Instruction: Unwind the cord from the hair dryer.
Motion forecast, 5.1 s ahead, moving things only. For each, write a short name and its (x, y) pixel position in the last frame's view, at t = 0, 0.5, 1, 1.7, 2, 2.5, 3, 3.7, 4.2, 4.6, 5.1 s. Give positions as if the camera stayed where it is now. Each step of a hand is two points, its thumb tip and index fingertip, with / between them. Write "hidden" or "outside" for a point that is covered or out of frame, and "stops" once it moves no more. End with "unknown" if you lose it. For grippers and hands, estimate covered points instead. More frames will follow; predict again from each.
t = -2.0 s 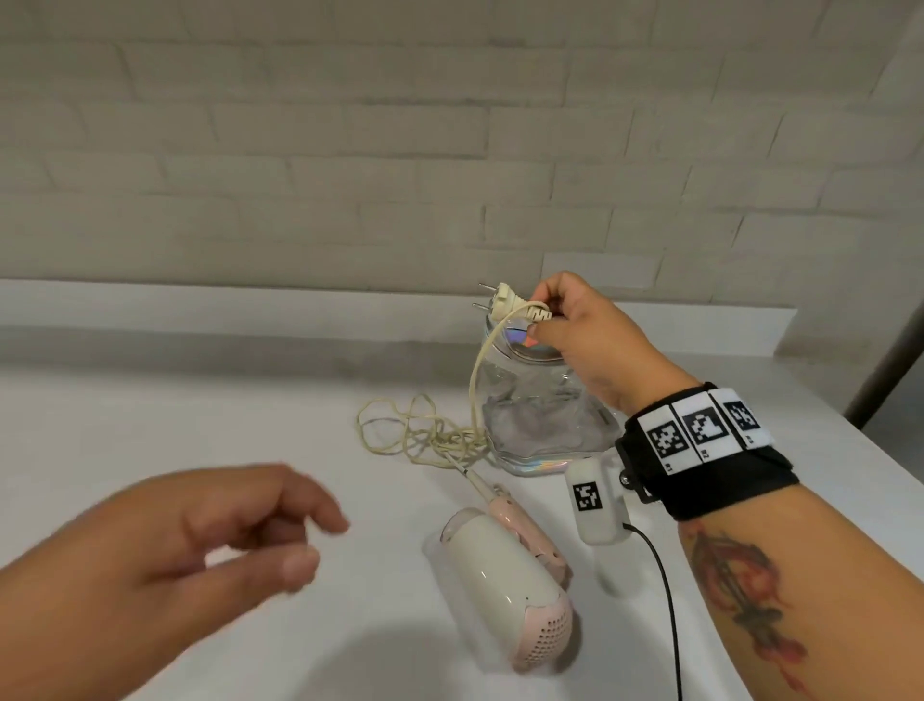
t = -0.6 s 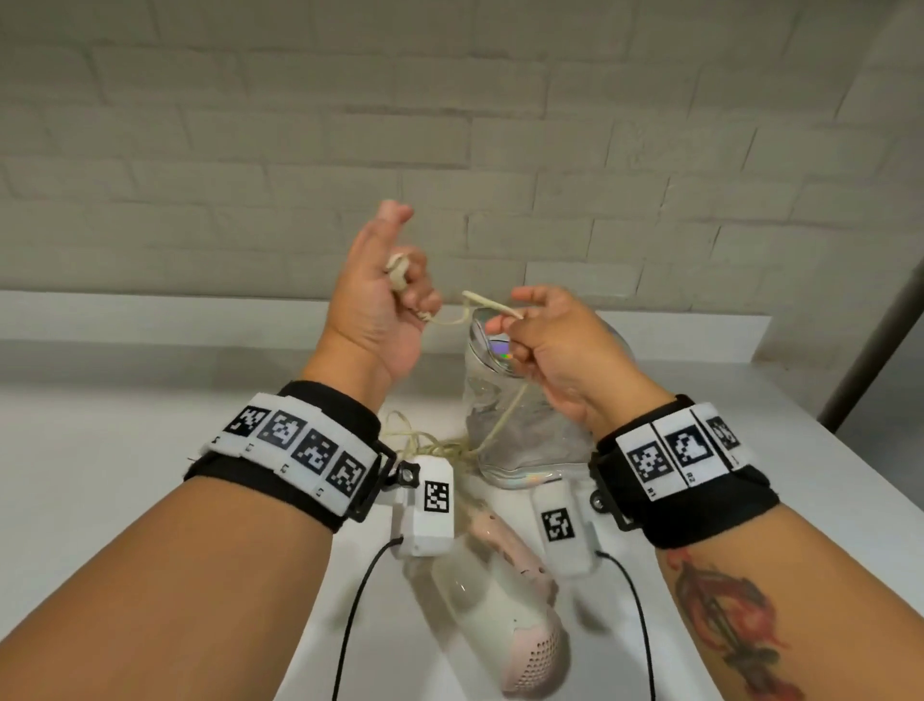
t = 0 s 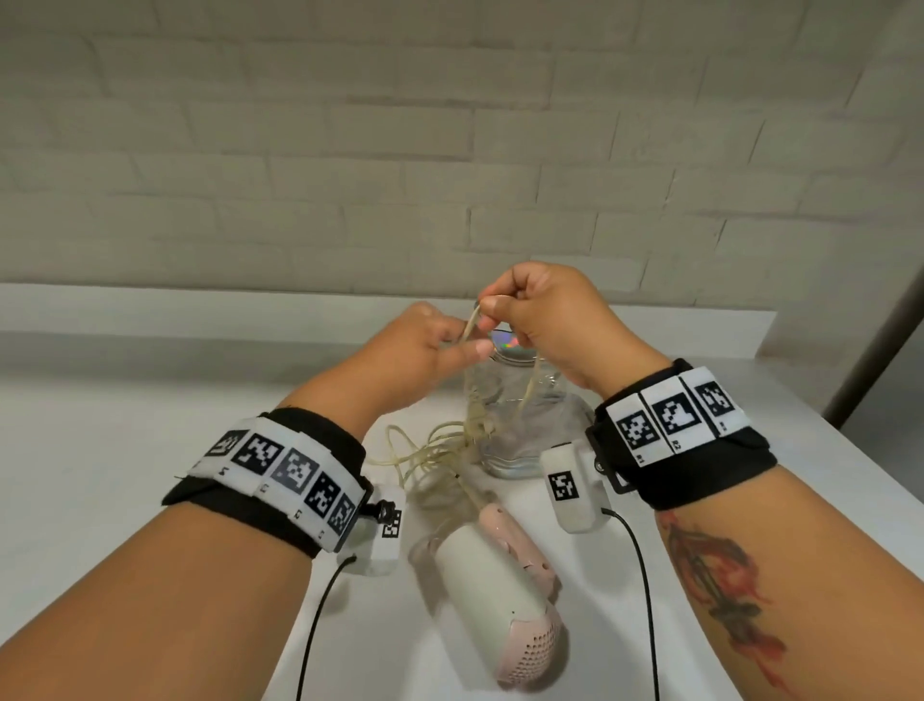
white and pink hair dryer with cord: (498, 590) (517, 601) (528, 612) (523, 614) (528, 610) (526, 607) (530, 603) (524, 604) (509, 609) (505, 604) (502, 611)
left hand: (496, 343)/(495, 361) (400, 275)/(400, 315) (475, 277)/(471, 315) (456, 304)/(457, 343) (371, 292)/(369, 332) (471, 326)/(470, 358) (417, 352)/(438, 333) (472, 327)/(478, 350) (494, 395)/(502, 380) (409, 293)/(417, 325) (529, 363)/(514, 366)
right hand: (484, 300)/(482, 305) (534, 272)/(551, 310) (471, 253)/(490, 302) (454, 309)/(470, 346) (488, 325)/(513, 359) (458, 303)/(481, 338) (514, 337)/(530, 367) (499, 348)/(513, 373) (490, 383)/(506, 406) (536, 343)/(551, 370) (513, 378)/(511, 393)

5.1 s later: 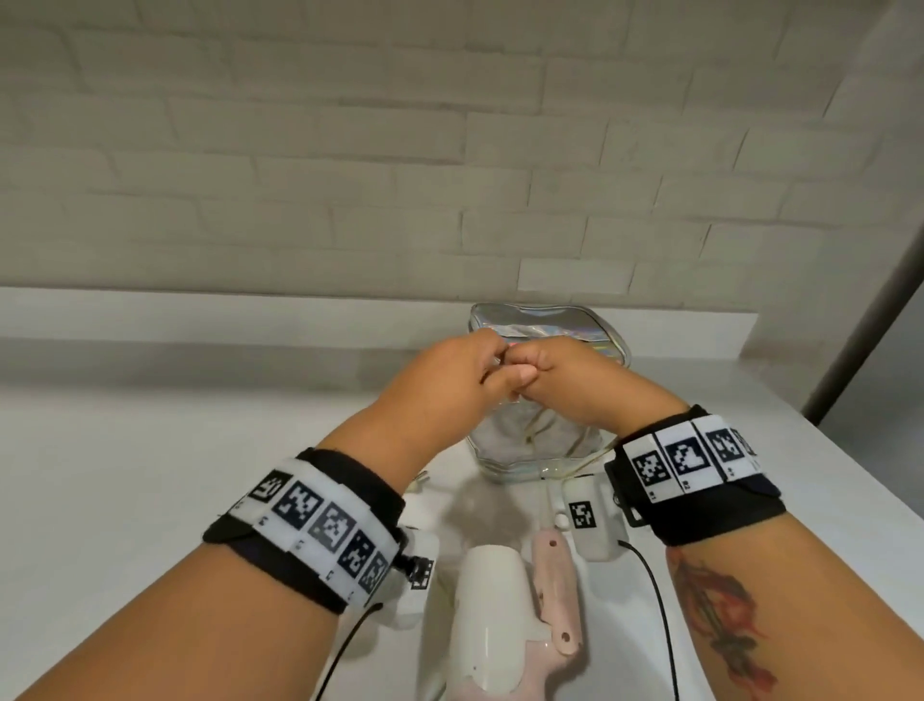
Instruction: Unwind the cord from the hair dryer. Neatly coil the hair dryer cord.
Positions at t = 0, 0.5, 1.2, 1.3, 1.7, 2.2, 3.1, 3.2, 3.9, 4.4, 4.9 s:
white and pink hair dryer with cord: (505, 619) (491, 616) (482, 611) (483, 607) (497, 575) (502, 528) (502, 533) (499, 533) (500, 566) (494, 552) (473, 562)
left hand: (529, 369)/(513, 372) (425, 308)/(411, 353) (492, 312)/(492, 339) (484, 298)/(484, 327) (452, 296)/(451, 329) (486, 324)/(497, 337) (417, 263)/(445, 320) (417, 274)/(446, 321) (460, 408)/(451, 401) (462, 341)/(462, 326) (499, 365)/(495, 388)
right hand: (511, 383)/(510, 398) (524, 402)/(517, 388) (544, 318)/(496, 352) (519, 330)/(475, 368) (509, 345)/(503, 347) (515, 349)/(516, 343) (532, 333)/(535, 335) (548, 317)/(539, 327) (516, 332)/(504, 327) (549, 304)/(522, 264) (511, 383)/(492, 332)

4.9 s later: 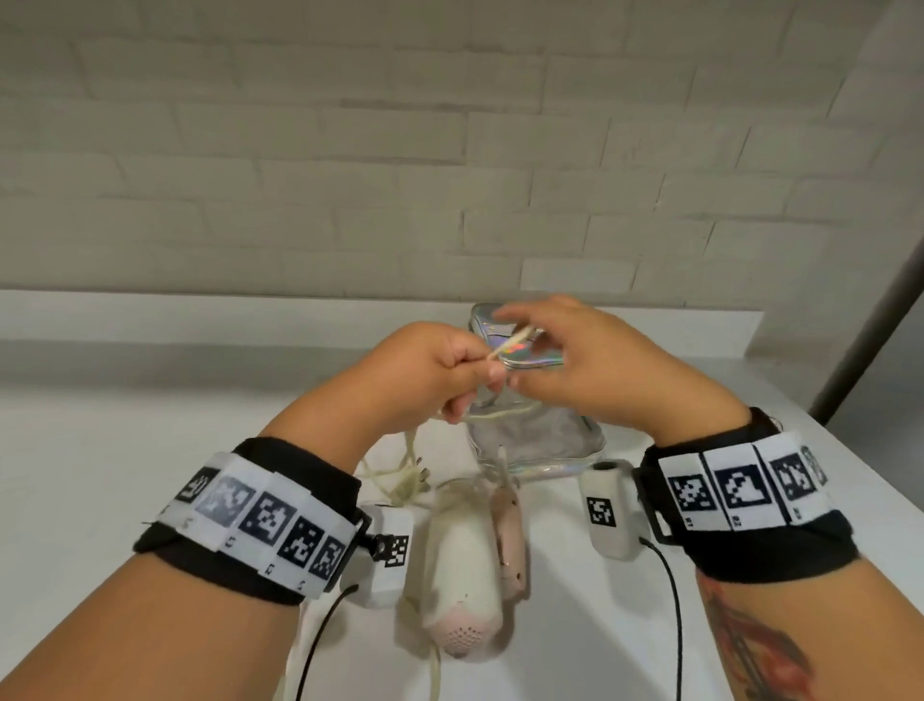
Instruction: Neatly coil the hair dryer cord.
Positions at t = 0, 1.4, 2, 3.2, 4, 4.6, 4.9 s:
white and pink hair dryer with cord: (472, 561) (490, 614) (486, 617) (481, 603) (499, 563) (507, 573) (505, 562)
left hand: (498, 365)/(494, 387) (369, 393)/(385, 362) (465, 357)/(449, 367) (458, 387)/(469, 304) (349, 341)/(351, 348) (622, 447)/(613, 479) (545, 353)/(519, 414)
right hand: (510, 383)/(491, 332) (531, 297)/(515, 313) (494, 371)/(503, 384) (526, 382)/(517, 401) (583, 358)/(607, 377) (562, 299)/(527, 279) (555, 339)/(545, 326)

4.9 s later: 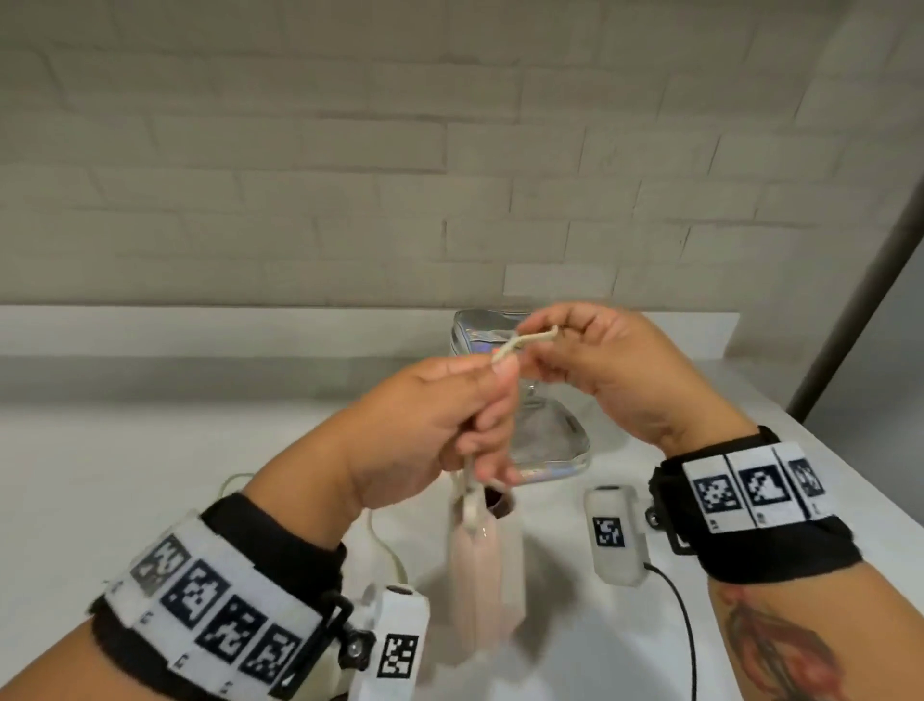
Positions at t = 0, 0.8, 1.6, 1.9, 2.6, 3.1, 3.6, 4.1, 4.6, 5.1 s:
white and pink hair dryer with cord: (487, 567) (383, 467) (420, 517) (426, 530) (427, 528) (440, 537) (412, 522) (427, 535) (404, 526) (413, 569)
left hand: (520, 358)/(496, 419) (378, 278)/(378, 227) (450, 330)/(494, 375) (471, 376)/(517, 379) (471, 354)/(470, 355) (468, 359)/(509, 322) (419, 323)/(442, 332) (456, 345)/(504, 340) (410, 319)/(436, 323) (470, 373)/(491, 450)
right hand: (533, 344)/(523, 331) (499, 439)/(509, 469) (484, 297)/(487, 308) (467, 321)/(468, 335) (497, 374)/(481, 382) (461, 408)/(452, 415) (461, 393)/(450, 402) (440, 383)/(430, 390) (453, 402)/(441, 408) (456, 308)/(474, 321)

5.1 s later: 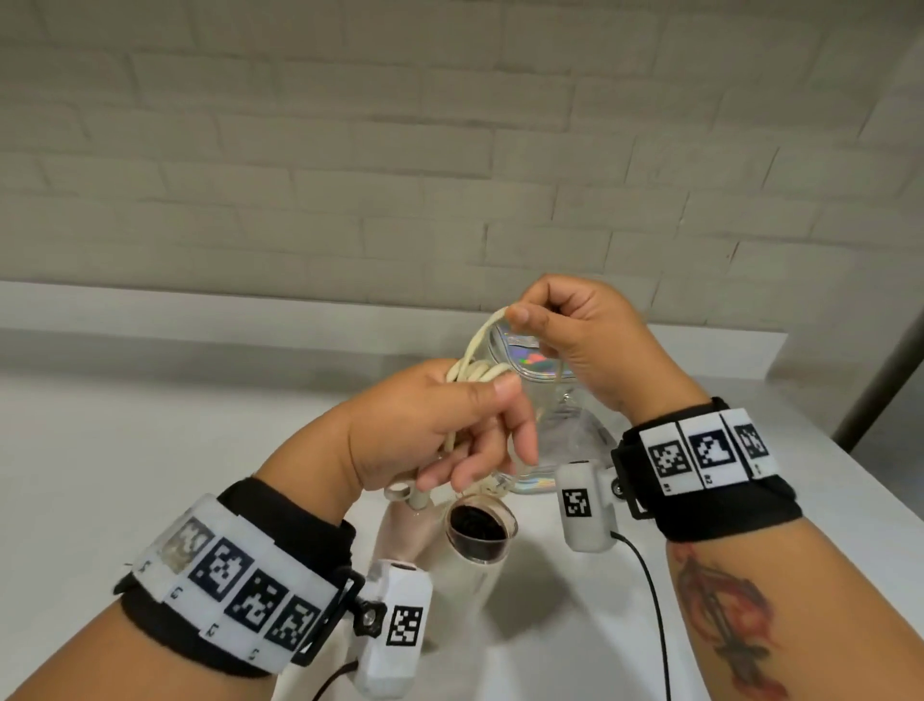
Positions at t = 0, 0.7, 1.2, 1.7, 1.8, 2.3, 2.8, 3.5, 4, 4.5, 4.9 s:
white and pink hair dryer with cord: (452, 564) (388, 480) (452, 554) (468, 530) (461, 527) (442, 518) (459, 519) (449, 521) (461, 507) (503, 516) (505, 527)
left hand: (520, 376)/(535, 453) (441, 283)/(434, 265) (516, 389)/(520, 445) (470, 314)/(509, 283) (483, 331)/(521, 335) (506, 408)/(483, 444) (464, 322)/(538, 340) (514, 435)/(495, 464) (494, 415)/(482, 410) (488, 366)/(485, 396) (482, 364)/(477, 395)
right hand: (504, 311)/(521, 326) (506, 420)/(492, 433) (489, 361)/(493, 348) (465, 456)/(465, 446) (492, 460)/(491, 466) (520, 389)/(514, 384) (479, 363)/(467, 381) (486, 372)/(458, 307) (493, 358)/(492, 382) (522, 363)/(523, 385) (509, 387)/(494, 384)

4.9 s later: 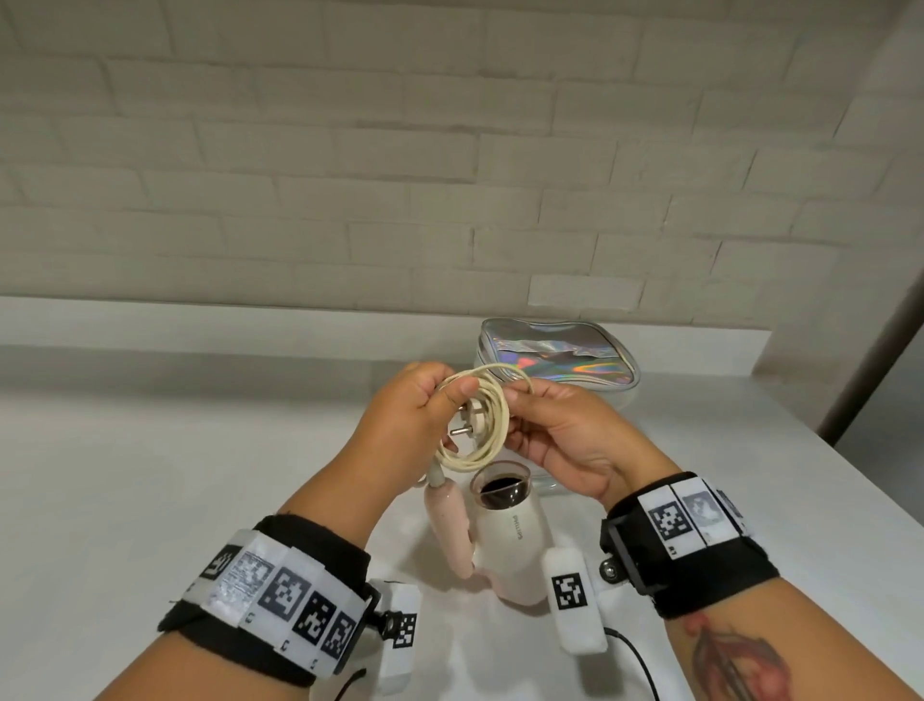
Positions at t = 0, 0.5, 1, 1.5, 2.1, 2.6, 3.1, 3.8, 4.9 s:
white and pink hair dryer with cord: (498, 535) (497, 543) (488, 534) (475, 541) (496, 569) (492, 557) (498, 556) (495, 563) (521, 554)
left hand: (471, 371)/(467, 402) (469, 358)/(463, 375) (463, 337)/(449, 362) (453, 370)/(436, 374) (471, 407)/(483, 348) (465, 365)/(474, 326) (441, 359)/(433, 358) (434, 375)/(415, 360) (496, 375)/(505, 332)
right hand: (499, 393)/(484, 390) (482, 419)/(459, 387) (481, 418)/(486, 334) (427, 407)/(401, 382) (503, 414)/(483, 406) (488, 401)/(468, 378) (514, 382)/(502, 352) (440, 401)/(426, 375) (517, 403)/(508, 426)

